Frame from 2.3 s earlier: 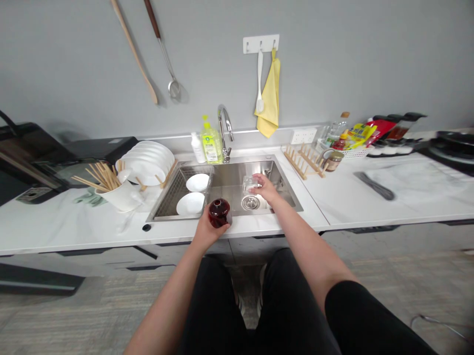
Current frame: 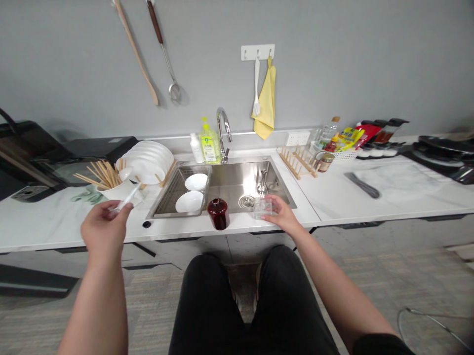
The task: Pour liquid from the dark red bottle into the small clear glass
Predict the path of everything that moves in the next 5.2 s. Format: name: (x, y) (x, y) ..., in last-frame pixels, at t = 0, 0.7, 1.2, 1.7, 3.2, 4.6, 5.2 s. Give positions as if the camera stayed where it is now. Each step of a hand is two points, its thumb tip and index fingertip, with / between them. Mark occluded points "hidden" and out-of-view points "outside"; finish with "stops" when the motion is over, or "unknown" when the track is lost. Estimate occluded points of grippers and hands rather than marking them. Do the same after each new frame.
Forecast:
small clear glass container: (263, 208) (270, 219) (268, 219) (268, 218) (269, 221) (271, 229) (302, 192)
white pump cap with tube: (126, 200) (249, 203) (260, 207) (257, 207) (259, 213) hidden (291, 188)
left hand: (136, 204)/(122, 203) (251, 206)/(250, 202) (260, 209)/(262, 210) (254, 209)/(264, 212) (260, 218)/(273, 211) (269, 217)/(270, 222) (252, 201)/(264, 189)
right hand: (260, 217)/(265, 199) (261, 228)/(265, 205) (255, 225)/(260, 202) (254, 223)/(260, 201) (254, 225)/(258, 203) (263, 234)/(259, 205) (293, 195)/(307, 186)

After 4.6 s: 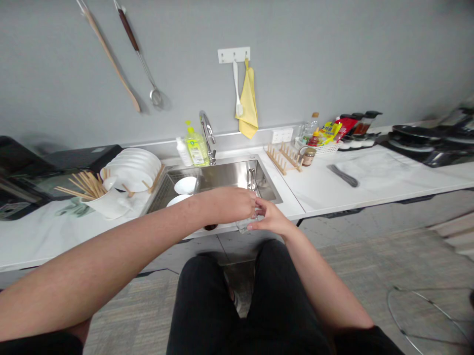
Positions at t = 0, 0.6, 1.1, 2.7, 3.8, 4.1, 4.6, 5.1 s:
small clear glass container: (247, 223) (281, 187) (297, 181) stops
small clear glass container: hidden hidden hidden (109, 201) (247, 232) (249, 231) stops
white pump cap with tube: hidden (274, 184) (291, 177) hidden hidden hidden hidden hidden
white pump cap with tube: hidden hidden hidden (101, 216) (236, 228) stops
left hand: (250, 213)/(252, 217) (230, 199)/(240, 187) (171, 209)/(169, 198) (129, 208)/(97, 201) (246, 232)/(235, 226) (246, 231)/(238, 223) (245, 231)/(243, 225) (244, 228)/(246, 209)
right hand: (246, 230)/(243, 203) (276, 190)/(289, 181) (293, 179)/(308, 174) (247, 195)/(247, 192) (239, 250)/(239, 224) stops

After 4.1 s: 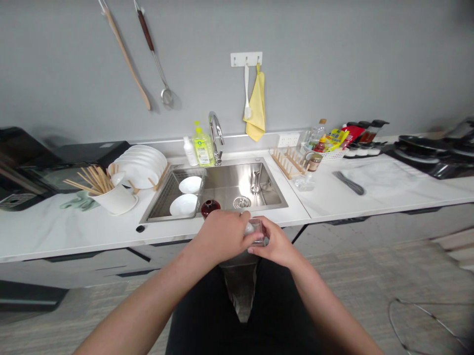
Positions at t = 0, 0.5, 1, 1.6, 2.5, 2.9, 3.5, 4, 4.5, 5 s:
small clear glass container: (257, 234) (258, 233) (258, 233) (256, 234) (253, 210) (251, 195) (249, 195) stops
white pump cap with tube: (249, 229) (249, 229) (249, 228) (221, 212) (179, 186) (124, 202) (131, 209) (132, 211) (131, 212) (129, 217)
left hand: (256, 234)/(247, 225) (254, 234)/(253, 228) (254, 230)/(256, 211) (250, 232)/(252, 226) (175, 189)/(169, 186) (129, 207)/(117, 206) (133, 214)/(127, 215) stops
right hand: (247, 250)/(249, 225) (248, 248)/(250, 226) (246, 251)/(248, 225) (245, 250)/(248, 225) (248, 224)/(253, 204) (245, 204)/(251, 189) stops

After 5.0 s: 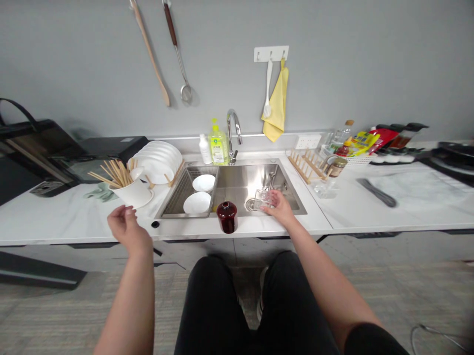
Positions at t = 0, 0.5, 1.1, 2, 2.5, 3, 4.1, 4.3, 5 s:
dark red bottle: (227, 217) (226, 216) (230, 185) (237, 187) (241, 189) stops
small clear glass container: (264, 200) (264, 200) (263, 195) (257, 193) (257, 194) (256, 196) stops
right hand: (260, 208)/(269, 194) (261, 207)/(269, 193) (259, 204)/(267, 190) (256, 200)/(258, 188) (255, 201)/(256, 188) (255, 203)/(255, 189) (255, 205)/(254, 191) stops

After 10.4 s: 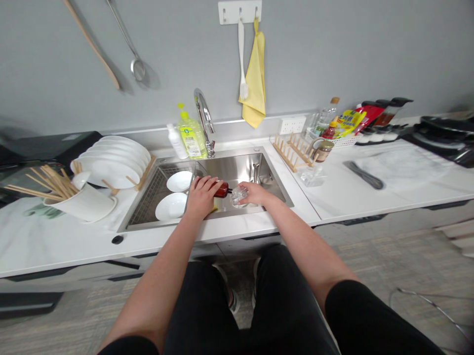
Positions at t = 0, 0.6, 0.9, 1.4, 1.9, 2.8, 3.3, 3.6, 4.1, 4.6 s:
dark red bottle: (221, 189) (221, 189) (221, 189) (221, 189) (221, 189) (221, 186) (222, 184) (224, 182) stops
left hand: (212, 194)/(223, 182) (213, 194)/(223, 183) (213, 194)/(224, 182) (213, 193)/(224, 182) (213, 193)/(224, 182) (213, 192)/(225, 179) (214, 189)/(227, 177) (214, 187)/(228, 176) (214, 185)/(229, 174) (216, 183)/(231, 174)

